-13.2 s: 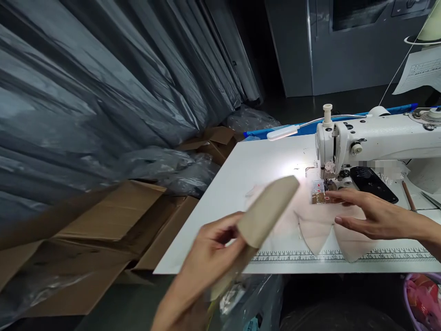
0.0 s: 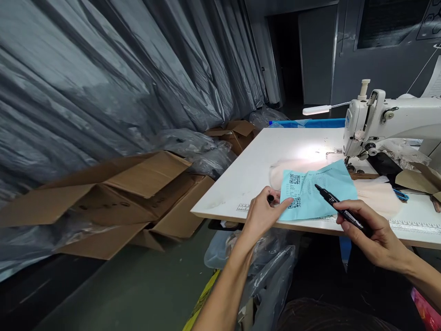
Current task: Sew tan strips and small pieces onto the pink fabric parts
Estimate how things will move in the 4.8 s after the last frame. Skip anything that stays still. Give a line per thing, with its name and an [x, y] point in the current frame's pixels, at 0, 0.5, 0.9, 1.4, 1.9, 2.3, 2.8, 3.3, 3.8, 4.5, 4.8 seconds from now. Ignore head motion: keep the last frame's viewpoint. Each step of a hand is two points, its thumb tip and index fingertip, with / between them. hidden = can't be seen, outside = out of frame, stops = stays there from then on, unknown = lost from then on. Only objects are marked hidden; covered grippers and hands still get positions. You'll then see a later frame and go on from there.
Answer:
light blue paper ticket with QR codes: [316, 192] [282, 200] [277, 201] [275, 205] [271, 205] [266, 203] [265, 203] [263, 205] stops
black marker pen: [342, 211] [327, 229] [308, 246] [294, 235] [289, 235] [297, 232] [291, 233] [292, 236] [294, 226] [287, 230] [291, 228]
black marker cap: [271, 199] [231, 233] [236, 238] [227, 242] [221, 246] [216, 249] [218, 249] [215, 251] stops
left hand: [291, 198]/[274, 202] [246, 216]/[233, 238] [247, 218]/[241, 242] [242, 221]/[232, 246] [238, 224]/[226, 252] [234, 226]/[220, 255] [235, 226]/[221, 255] [235, 226]/[220, 256] [235, 224]/[215, 251] [238, 226]/[219, 253] [234, 228]/[216, 255]
right hand: [342, 222]/[331, 210] [325, 253]/[315, 220] [306, 257]/[283, 227] [292, 239]/[279, 227] [289, 238]/[272, 227] [294, 233]/[283, 225] [287, 233]/[276, 227] [286, 238]/[275, 236] [289, 225]/[282, 219] [282, 229]/[273, 227] [286, 226]/[277, 225]

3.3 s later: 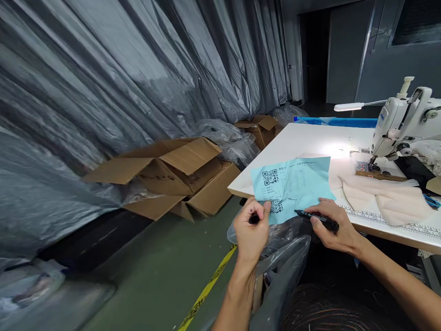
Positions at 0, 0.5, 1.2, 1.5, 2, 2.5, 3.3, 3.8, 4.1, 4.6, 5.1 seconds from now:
light blue paper ticket with QR codes: [293, 188] [293, 190] [294, 189] [291, 188] [287, 189] [253, 251] [301, 220] [288, 194] [282, 193] [285, 196] [284, 198]
black marker pen: [318, 219] [321, 210] [314, 212] [317, 211] [319, 216] [340, 206] [390, 190] [321, 199] [311, 208] [305, 213] [306, 211]
black marker cap: [254, 218] [251, 217] [253, 218] [252, 218] [244, 220] [182, 288] [234, 235] [256, 215] [252, 220] stops
left hand: [269, 202]/[257, 224] [269, 200]/[251, 220] [271, 203]/[255, 222] [268, 203]/[252, 222] [265, 203]/[246, 223] [223, 265]/[186, 291] [263, 222]/[238, 242] [267, 201]/[269, 197] [260, 203]/[267, 199] stops
right hand: [313, 219]/[302, 216] [316, 207]/[310, 202] [310, 211]/[302, 208] [313, 209]/[305, 207] [315, 213]/[306, 215] [353, 202]/[342, 202] [426, 188]/[383, 174] [308, 196]/[305, 198] [299, 205]/[296, 204] [294, 211]/[288, 208] [295, 208]/[292, 207]

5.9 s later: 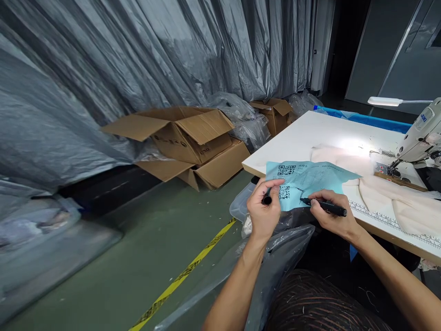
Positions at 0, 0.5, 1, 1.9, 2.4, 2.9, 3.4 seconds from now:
light blue paper ticket with QR codes: [307, 183] [292, 186] [266, 253] [251, 254] [248, 271] stops
black marker pen: [324, 206] [358, 200] [341, 225] [350, 229] [355, 230] [395, 246] [405, 250]
black marker cap: [266, 200] [248, 204] [205, 275] [242, 242] [255, 235] [332, 218] [350, 226]
left hand: [276, 183]/[284, 183] [260, 189]/[264, 186] [228, 259]/[234, 254] [249, 246]/[247, 242] [267, 241]/[259, 246] [340, 220]/[337, 222] [365, 242]/[349, 222]
right hand: [313, 201]/[306, 202] [346, 189]/[334, 189] [346, 220]/[337, 215] [339, 220]/[332, 217] [331, 220]/[329, 217] [381, 234]/[367, 232] [394, 234]/[383, 239]

